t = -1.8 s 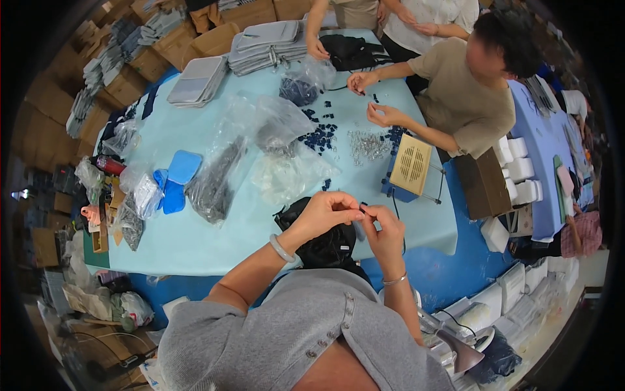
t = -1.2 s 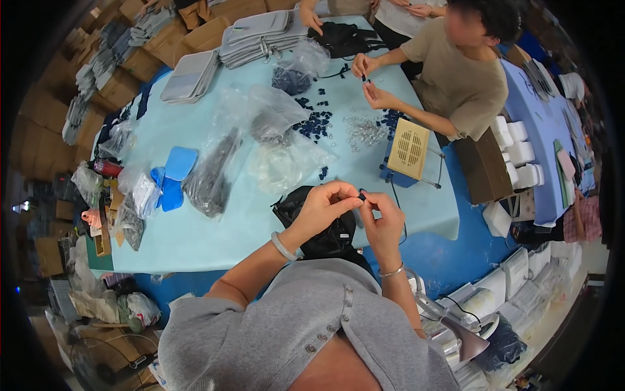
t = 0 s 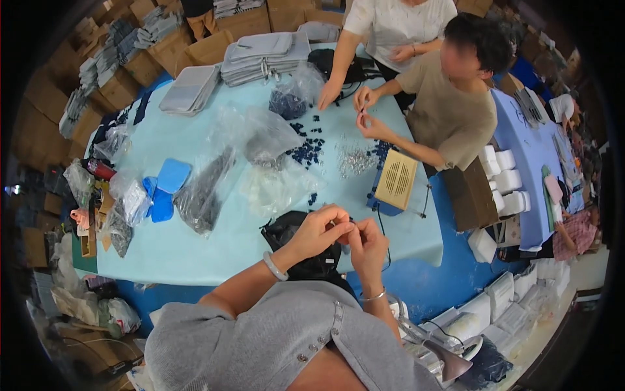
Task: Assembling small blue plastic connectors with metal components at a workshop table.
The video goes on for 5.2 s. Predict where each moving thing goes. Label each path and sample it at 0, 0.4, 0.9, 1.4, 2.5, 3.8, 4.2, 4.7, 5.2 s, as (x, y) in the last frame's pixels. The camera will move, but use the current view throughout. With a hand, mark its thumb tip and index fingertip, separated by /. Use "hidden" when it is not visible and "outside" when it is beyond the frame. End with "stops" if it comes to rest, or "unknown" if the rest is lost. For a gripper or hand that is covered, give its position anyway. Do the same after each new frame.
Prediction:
small navy strap connector with metal ring: (352, 221) (342, 224) (334, 256) (323, 265) (329, 251) (307, 229) (291, 221) (294, 214) (309, 211)
cream and gray thread snips: hidden hidden (333, 221) (333, 221) (333, 221) (333, 221) (328, 222) (339, 210) (349, 218)
left hand: (348, 225)/(343, 226) (336, 225)/(337, 226) (332, 253)/(332, 253) (320, 267)/(319, 264) (323, 252)/(325, 250) (299, 233)/(299, 228) (287, 225)/(288, 220) (289, 217)/(292, 213) (303, 212)/(305, 210)
right hand: (350, 226)/(352, 228) (344, 230)/(344, 223) (335, 259)/(343, 254) (326, 268)/(331, 264) (333, 254)/(333, 254) (338, 219)/(341, 218) (335, 224)/(339, 222) (342, 213)/(342, 210) (352, 223)/(353, 219)

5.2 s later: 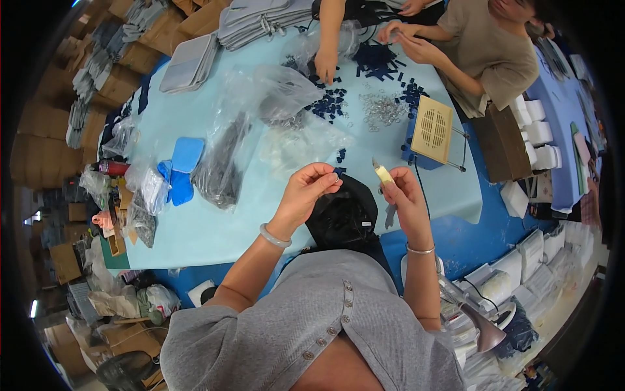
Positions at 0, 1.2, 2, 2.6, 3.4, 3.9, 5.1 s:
small navy strap connector with metal ring: (339, 173) (362, 179) (366, 189) (365, 192) (348, 187) (354, 187) (323, 179)
cream and gray thread snips: (387, 181) (390, 195) (390, 203) (388, 205) (390, 202) (384, 203) (369, 167)
left hand: (331, 175)/(334, 171) (355, 183)/(356, 173) (361, 192)/(364, 185) (358, 198)/(362, 191) (339, 190)/(341, 183) (347, 190)/(347, 182) (316, 183)/(319, 178)
right hand: (388, 183)/(389, 178) (386, 194)/(391, 191) (389, 201)/(390, 200) (386, 201)/(385, 199) (390, 200)/(390, 197) (383, 201)/(384, 197) (370, 163)/(371, 162)

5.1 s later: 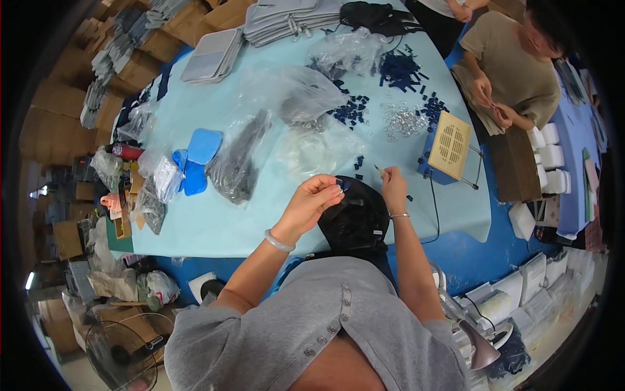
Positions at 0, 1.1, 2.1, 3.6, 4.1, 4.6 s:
small navy strap connector with metal ring: (341, 184) (386, 183) (393, 190) (403, 189) stops
cream and gray thread snips: (384, 176) hidden (395, 207) stops
left hand: (333, 188)/(337, 182) (372, 184)/(380, 177) (380, 185)/(390, 169) (400, 193)/(405, 184) (396, 186)/(399, 180) (395, 186)/(401, 180)
right hand: (385, 172)/(387, 171) (390, 188)/(394, 188) (407, 191)/(404, 189) (410, 195)/(413, 188) (407, 196)/(407, 191) (407, 191)/(408, 189)

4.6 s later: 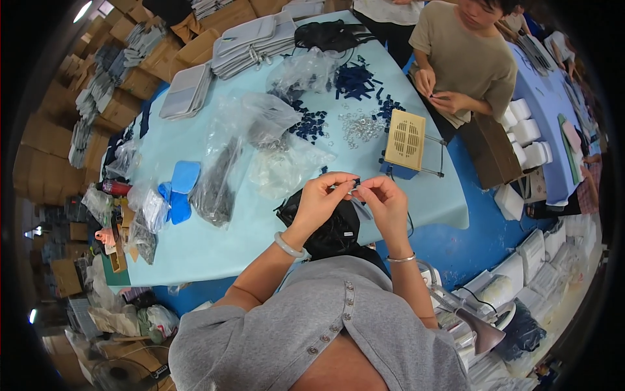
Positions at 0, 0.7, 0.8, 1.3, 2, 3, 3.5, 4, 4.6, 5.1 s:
small navy strap connector with metal ring: (355, 186) (357, 179) (355, 181) (358, 179) (411, 195) (406, 194) (433, 184) (446, 168) stops
left hand: (350, 184)/(356, 178) (350, 180)/(353, 176) (349, 182)/(352, 178) (354, 182)/(358, 178) (400, 199)/(402, 186) (397, 191)/(397, 189) (399, 191)/(402, 185) (375, 212)/(380, 210) stops
right hand: (362, 187)/(364, 186) (359, 186)/(363, 179) (358, 187)/(361, 178) (363, 185)/(362, 181) (419, 199)/(417, 197) (405, 197)/(407, 195) (436, 185)/(436, 186) (448, 168)/(450, 167) stops

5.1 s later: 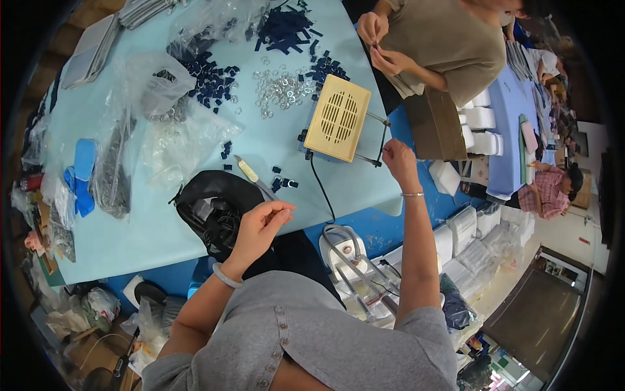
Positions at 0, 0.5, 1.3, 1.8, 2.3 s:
small navy strap connector with metal ring: (382, 151) (381, 151) (382, 153) (383, 145) (325, 140)
left hand: (285, 213)/(291, 209) (284, 212)/(290, 208) (285, 212)/(291, 208) (281, 200)/(287, 195) (300, 153)/(301, 133)
right hand: (385, 151)/(388, 148) (386, 152)/(388, 150) (385, 154)/(388, 152) (388, 144)/(390, 144) (332, 143)/(326, 137)

